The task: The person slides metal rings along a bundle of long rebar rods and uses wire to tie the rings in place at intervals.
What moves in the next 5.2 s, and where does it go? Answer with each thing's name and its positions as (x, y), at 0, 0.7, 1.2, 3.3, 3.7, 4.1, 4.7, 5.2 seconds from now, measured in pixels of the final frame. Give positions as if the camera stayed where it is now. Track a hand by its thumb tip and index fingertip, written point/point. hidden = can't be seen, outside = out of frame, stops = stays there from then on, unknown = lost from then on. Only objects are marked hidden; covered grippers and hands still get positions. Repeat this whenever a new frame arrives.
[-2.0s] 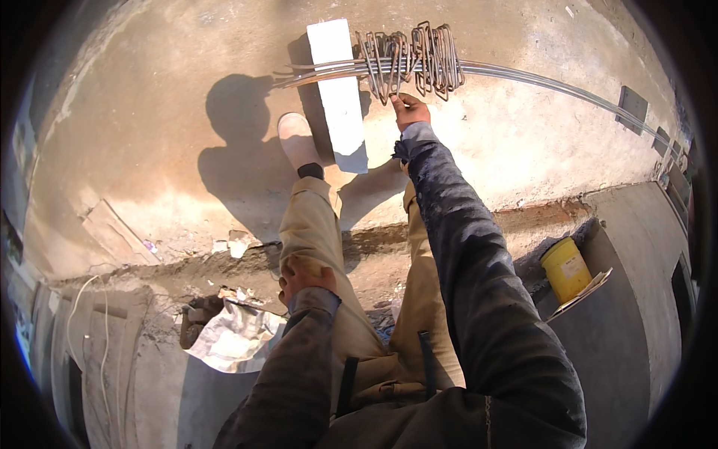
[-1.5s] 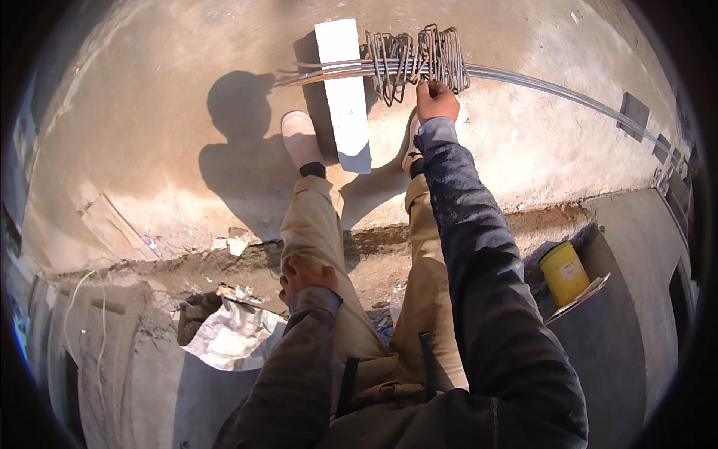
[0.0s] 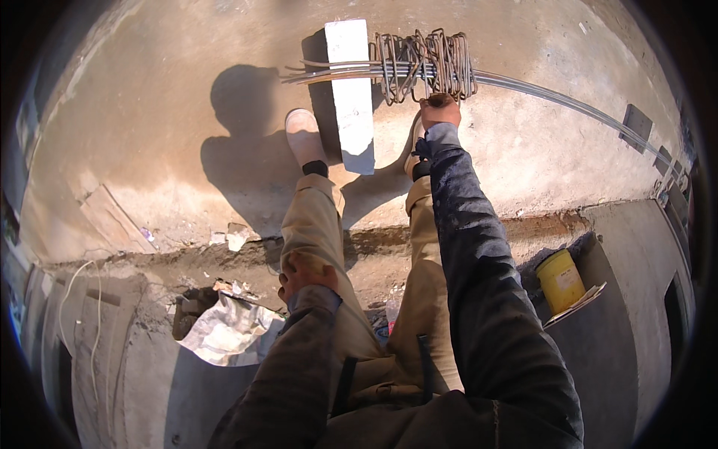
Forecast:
right hand: (420, 100)/(430, 101) (410, 102)/(419, 101) (416, 55)/(421, 50) (420, 47)/(429, 46) (414, 94)/(423, 93) (409, 102)/(416, 100) (438, 77)/(445, 75) (430, 91)/(437, 91)

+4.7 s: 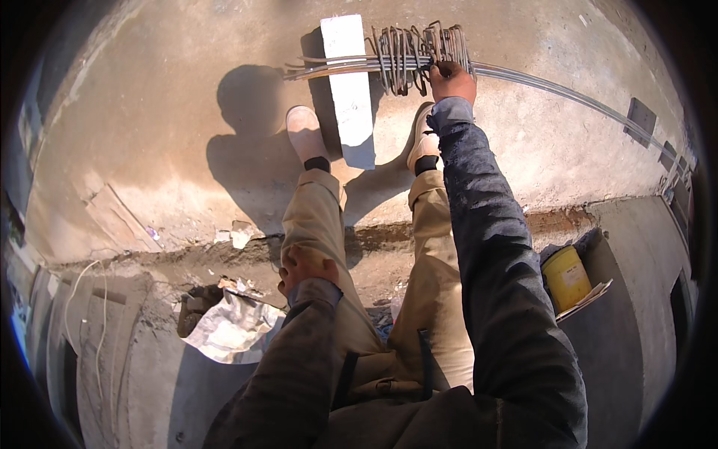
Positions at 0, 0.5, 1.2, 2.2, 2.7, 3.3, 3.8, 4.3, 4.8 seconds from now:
right hand: (434, 69)/(441, 67) (427, 83)/(434, 83) (425, 93)/(432, 93) (439, 57)/(437, 52) (462, 58)/(462, 54) (474, 62)/(478, 60) (436, 94)/(441, 90) (438, 94)/(443, 88) (475, 75)/(482, 73)

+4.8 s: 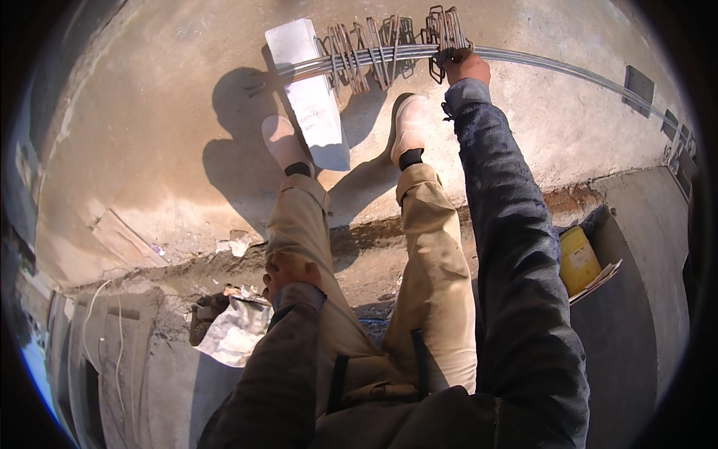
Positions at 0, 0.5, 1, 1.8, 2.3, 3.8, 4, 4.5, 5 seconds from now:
right hand: (444, 59)/(453, 55) (455, 74)/(463, 68) (434, 72)/(443, 70) (428, 73)/(439, 73) (407, 74)/(419, 72) (439, 56)/(451, 51) (439, 59)/(451, 58) (453, 67)/(457, 63) (449, 80)/(451, 76)

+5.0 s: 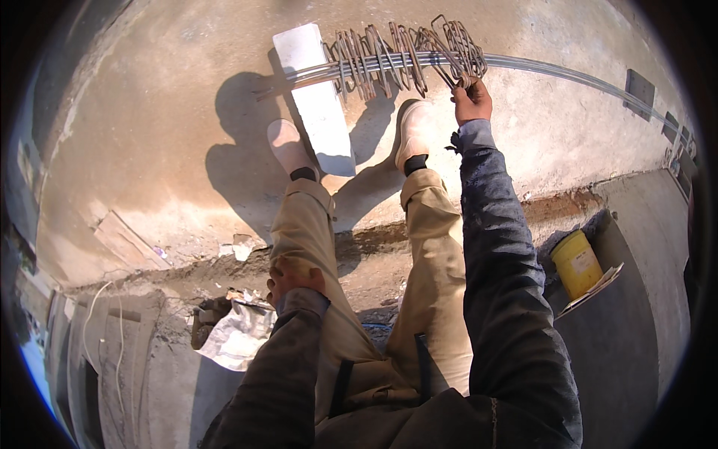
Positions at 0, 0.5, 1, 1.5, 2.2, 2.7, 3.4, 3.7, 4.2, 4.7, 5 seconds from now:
right hand: (456, 87)/(457, 83) (439, 77)/(437, 74) (433, 87)/(431, 84) (432, 78)/(427, 81) (459, 67)/(469, 72) (456, 61)/(462, 66) (445, 80)/(447, 76) (445, 75)/(447, 70) (472, 68)/(482, 64) (468, 70)/(477, 65) (470, 76)/(472, 73)

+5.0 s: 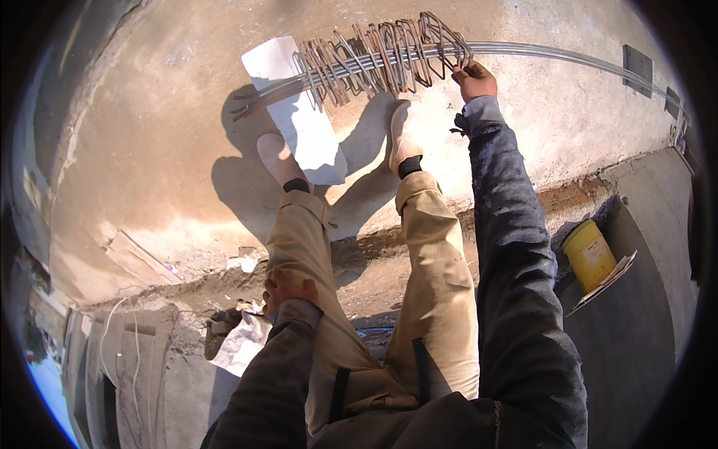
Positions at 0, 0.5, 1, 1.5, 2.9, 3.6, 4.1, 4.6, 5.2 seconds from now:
left hand: (306, 284)/(273, 270) (306, 283)/(274, 270) (308, 283)/(275, 269) (306, 283)/(272, 269) (304, 282)/(272, 266) (304, 282)/(271, 268) (304, 282)/(271, 268) (311, 287)/(278, 276) (322, 286)/(288, 277)
right hand: (453, 68)/(456, 64) (445, 73)/(441, 66) (445, 56)/(446, 57) (454, 67)/(450, 61) (447, 60)/(442, 62) (436, 74)/(432, 72) (444, 68)/(450, 70) (443, 36)/(454, 34) (452, 64)/(468, 51)

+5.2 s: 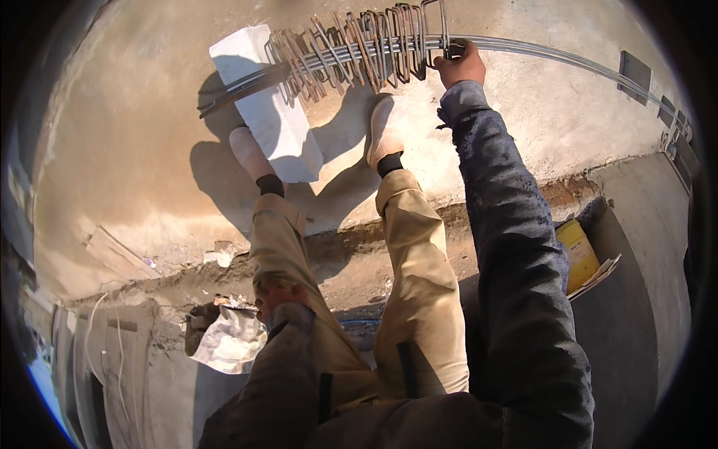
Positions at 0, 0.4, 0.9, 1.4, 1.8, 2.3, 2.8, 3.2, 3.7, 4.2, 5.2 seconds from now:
bunch of rusty rectangular metal rings: (358, 49) (352, 50) (336, 64) stops
bundle of long rebar rods: (482, 43) (482, 43) (482, 43) (482, 43) (482, 43) (482, 43) (482, 43) (482, 43) (359, 79) (359, 85) (474, 58)
left hand: (294, 287)/(260, 278) (289, 288)/(255, 279) (249, 274)/(225, 261) (163, 122)/(163, 98) (266, 48)/(265, 26) (285, 34)/(271, 26) (259, 24)/(250, 33) (222, 86)/(215, 91) (220, 92)/(212, 91) (221, 94)/(223, 88) (212, 86)/(217, 78)
right hand: (436, 57)/(455, 44) (426, 70)/(440, 57) (414, 109)/(428, 94) (235, 172)/(245, 158) (293, 181)/(290, 187) (271, 172)/(274, 174) (304, 161)/(307, 164) (225, 121)/(229, 124) (231, 114)/(229, 114) (235, 110)/(228, 119) (213, 110)/(218, 111)

